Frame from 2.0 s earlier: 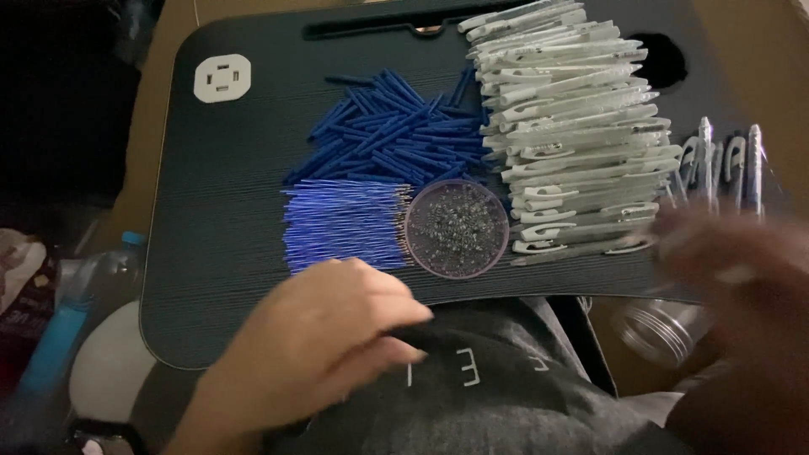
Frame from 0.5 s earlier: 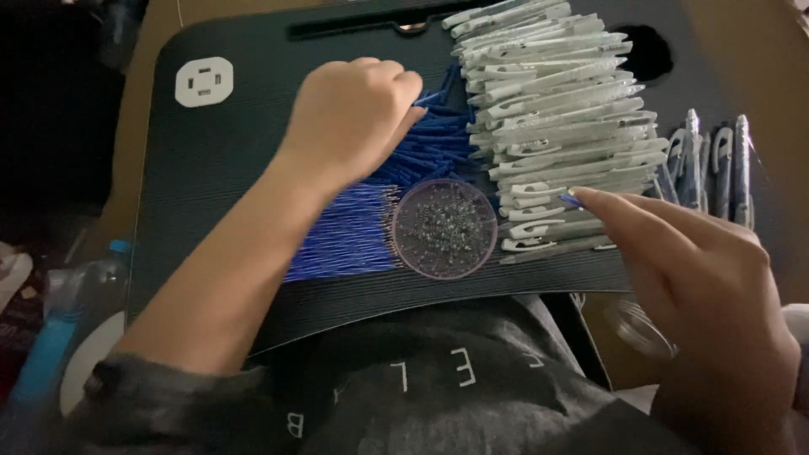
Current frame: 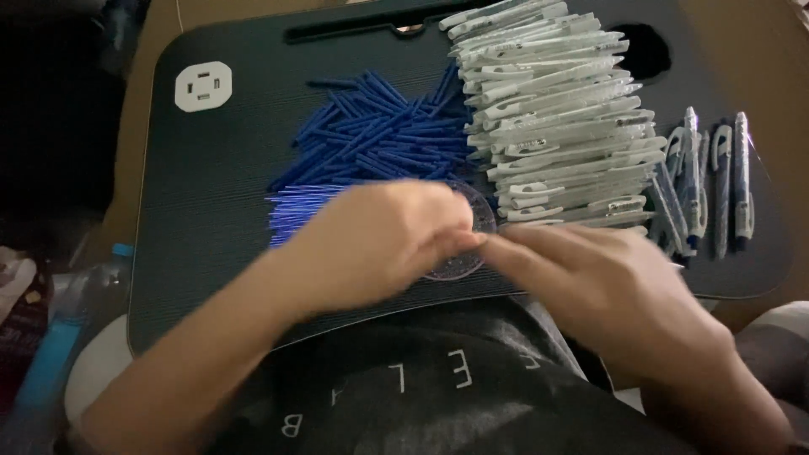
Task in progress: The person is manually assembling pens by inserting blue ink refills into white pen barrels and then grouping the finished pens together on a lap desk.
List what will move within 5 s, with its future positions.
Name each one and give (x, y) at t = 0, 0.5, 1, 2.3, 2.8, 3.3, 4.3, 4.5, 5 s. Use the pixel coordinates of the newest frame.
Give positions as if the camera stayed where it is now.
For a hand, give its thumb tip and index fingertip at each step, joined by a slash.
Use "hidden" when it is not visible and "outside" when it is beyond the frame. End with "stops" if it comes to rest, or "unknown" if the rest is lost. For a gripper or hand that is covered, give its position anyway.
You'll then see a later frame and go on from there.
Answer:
white pen barrel: (525, 212) (481, 222) (597, 156) hidden hidden hidden hidden hidden hidden
white pen barrel: (742, 177) (742, 177) (742, 177) (742, 177) (759, 145) (663, 311) (641, 176) (668, 164) (676, 211)
blue pen plunger: hidden hidden hidden hidden hidden hidden (292, 198) (305, 160) (297, 171)
thin blue ink refill: (487, 218) (418, 234) (332, 229) hidden hidden hidden hidden hidden hidden
thin blue ink refill: hidden hidden hidden hidden hidden hidden (406, 175) (404, 148) (399, 162)
left hand: (466, 231)/(459, 238) (351, 244)/(362, 247) (270, 238)/(276, 228) (269, 244)/(271, 228) (273, 253)/(272, 233) (359, 339)/(361, 303) (231, 208)/(255, 238) (252, 159)/(269, 194) (247, 168)/(263, 199)
right hand: (531, 278)/(479, 231) (510, 236)/(486, 212) (544, 209)/(499, 181) (685, 60)/(677, 36) (751, 178)/(749, 159) (673, 294)/(675, 269) (722, 170)/(715, 178) (731, 154)/(748, 180) (653, 188)/(660, 200)

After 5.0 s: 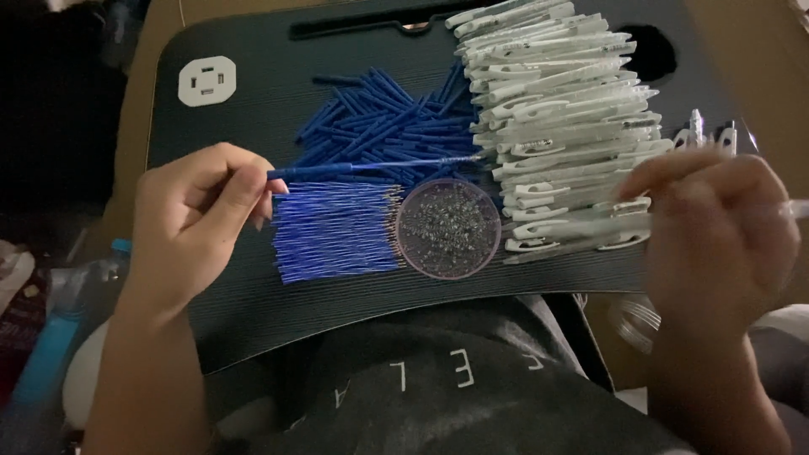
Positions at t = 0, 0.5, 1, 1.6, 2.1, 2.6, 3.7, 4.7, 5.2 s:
white pen barrel: (702, 217) (470, 224) (571, 177) (507, 225) (560, 172) (604, 128) hidden hidden hidden
white pen barrel: (728, 139) (728, 139) (728, 139) (728, 139) (728, 139) (728, 139) hidden (490, 308) hidden
blue pen plunger: (310, 171) (371, 151) (420, 136) hidden hidden hidden hidden hidden hidden
blue pen plunger: hidden hidden hidden hidden hidden hidden hidden (433, 315) (402, 117)
thin blue ink refill: (411, 163) (461, 150) (519, 135) (435, 214) (357, 197) hidden hidden hidden hidden
left hand: (260, 168)/(275, 199) (256, 187)/(271, 216) (399, 143)/(395, 133) (410, 191)/(419, 187) (318, 203)/(302, 192) (286, 219)/(289, 203) (294, 251)/(293, 223) (413, 316)/(386, 323) (392, 125)/(370, 138)
right hand: (664, 192)/(671, 204) (458, 207)/(439, 205) (498, 169)/(508, 177) (494, 214)/(466, 207) (718, 83)/(677, 104) (659, 114)/(675, 108) unknown

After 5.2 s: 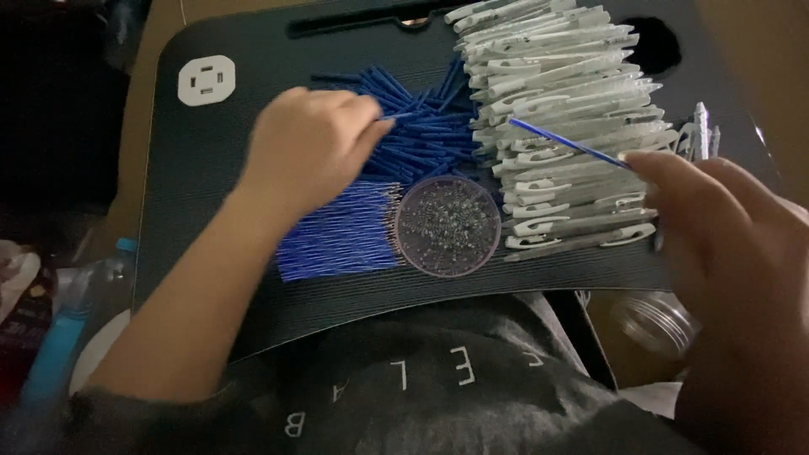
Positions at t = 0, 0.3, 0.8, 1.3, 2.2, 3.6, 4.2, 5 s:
white pen barrel: (702, 133) (702, 133) (702, 133) (702, 133) (702, 133) (653, 244) (632, 261) (502, 301)
thin blue ink refill: (569, 143) (549, 151) (434, 178) (344, 200) hidden hidden hidden hidden
left hand: (388, 124)/(366, 137) (417, 140)/(415, 120) (321, 218)/(319, 209) (294, 209)/(291, 204) (278, 209)/(275, 195) (294, 220)/(312, 183) (347, 254)/(367, 217) (354, 259)/(365, 287)
right hand: (668, 185)/(639, 160) (660, 186)/(612, 171) (594, 163)/(572, 146) (575, 137)/(572, 139) (743, 143)/(750, 123) (628, 256)/(640, 231) (598, 260)/(632, 276) (566, 309)/(573, 324)

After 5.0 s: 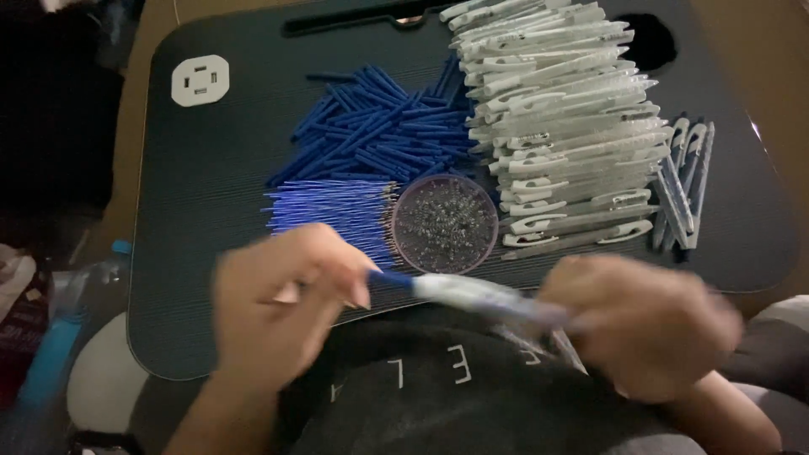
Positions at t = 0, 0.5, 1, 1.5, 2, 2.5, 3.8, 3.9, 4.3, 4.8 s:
white pen barrel: (499, 303) (645, 165) (638, 145) hidden hidden hidden hidden hidden hidden hidden
white pen barrel: (676, 200) (676, 200) (676, 200) (676, 200) (676, 200) (676, 200) (678, 188) (688, 165) (560, 259) (474, 341)
blue pen plunger: (392, 278) (255, 153) (255, 177) (255, 176) (275, 181) (283, 148) hidden hidden hidden hidden
thin blue ink refill: hidden (384, 153) (372, 176) (376, 177) (360, 184) hidden hidden hidden hidden hidden
left hand: (350, 262)/(361, 290) (202, 141)/(225, 166) (207, 162)/(223, 198) (204, 160)/(224, 198) (224, 167)/(243, 199) (242, 156)/(248, 147) (208, 216)/(208, 208) (209, 221)/(207, 212) (343, 305)/(359, 252) (425, 347)/(434, 330)
right hand: (564, 310)/(571, 324) (658, 174)/(671, 188) (704, 149)/(723, 144) (577, 136)/(583, 142) (425, 215)/(400, 162) (368, 197)/(388, 206) (676, 197)/(689, 173) (689, 190)/(704, 160) (618, 307)/(588, 273) (492, 352)/(458, 329)

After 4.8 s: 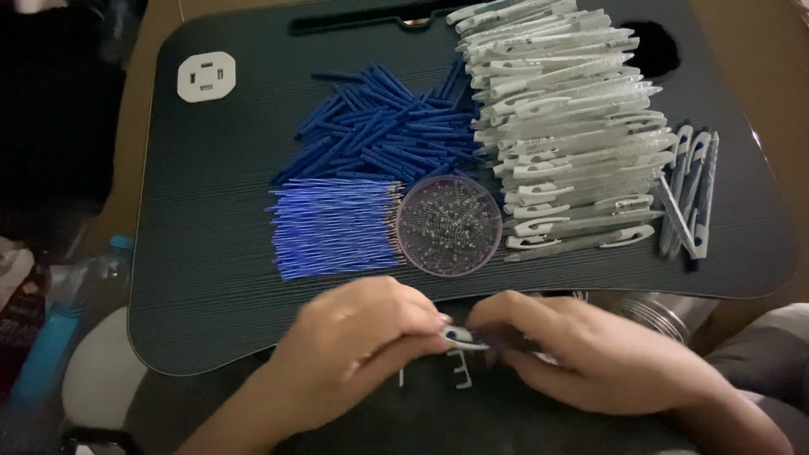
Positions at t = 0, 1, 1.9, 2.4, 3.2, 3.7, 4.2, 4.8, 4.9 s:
white pen barrel: (487, 339) hidden (469, 254) (448, 219) (612, 61) hidden hidden hidden hidden
white pen barrel: (709, 187) (709, 187) (709, 187) (709, 187) (709, 187) (709, 187) (709, 187) (733, 208) (662, 227)
thin blue ink refill: hidden hidden hidden (393, 228) (328, 214) hidden hidden hidden hidden
left hand: (435, 345)/(444, 328) (304, 170)/(309, 179) (439, 262)/(438, 254) (347, 250)/(357, 253) (261, 221)/(266, 222) (260, 225)/(264, 222) (253, 240)/(257, 232) (319, 299)/(326, 280) (362, 320)/(372, 294)
right hand: (499, 352)/(465, 328) (585, 244)/(543, 218) (512, 267)/(482, 228) (515, 205)/(478, 216) (590, 80)/(586, 48) (628, 60)/(620, 20) (738, 178)/(748, 132) (768, 160)/(773, 143) (747, 181)/(732, 182)

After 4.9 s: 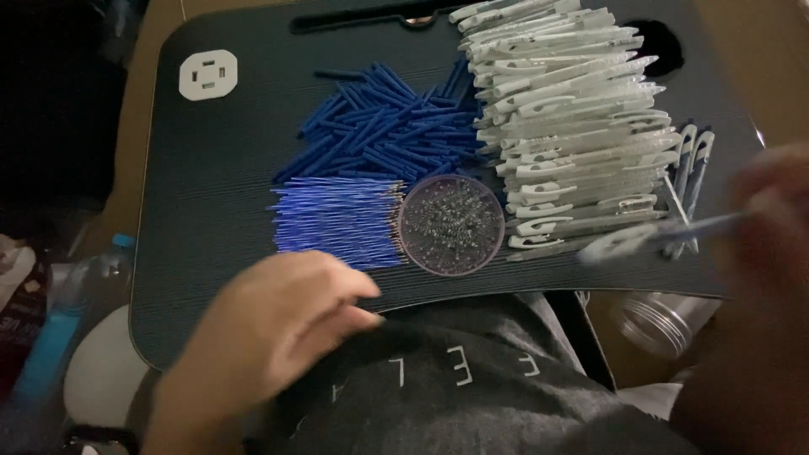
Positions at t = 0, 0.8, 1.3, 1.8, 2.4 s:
white pen barrel: (670, 233) (580, 246) (621, 207) (728, 158) hidden
blue pen plunger: hidden (413, 242) (312, 186) (287, 201) (290, 203)
thin blue ink refill: hidden hidden (424, 178) (395, 189) (399, 193)
left hand: (365, 320)/(375, 294) (357, 233)/(365, 260) (259, 174)/(262, 208) (239, 192)/(238, 222) (242, 194)/(245, 225)
right hand: (751, 184)/(736, 184) (612, 250)/(593, 260) (620, 190)/(620, 213) (693, 152)/(700, 158) (580, 131)/(597, 127)

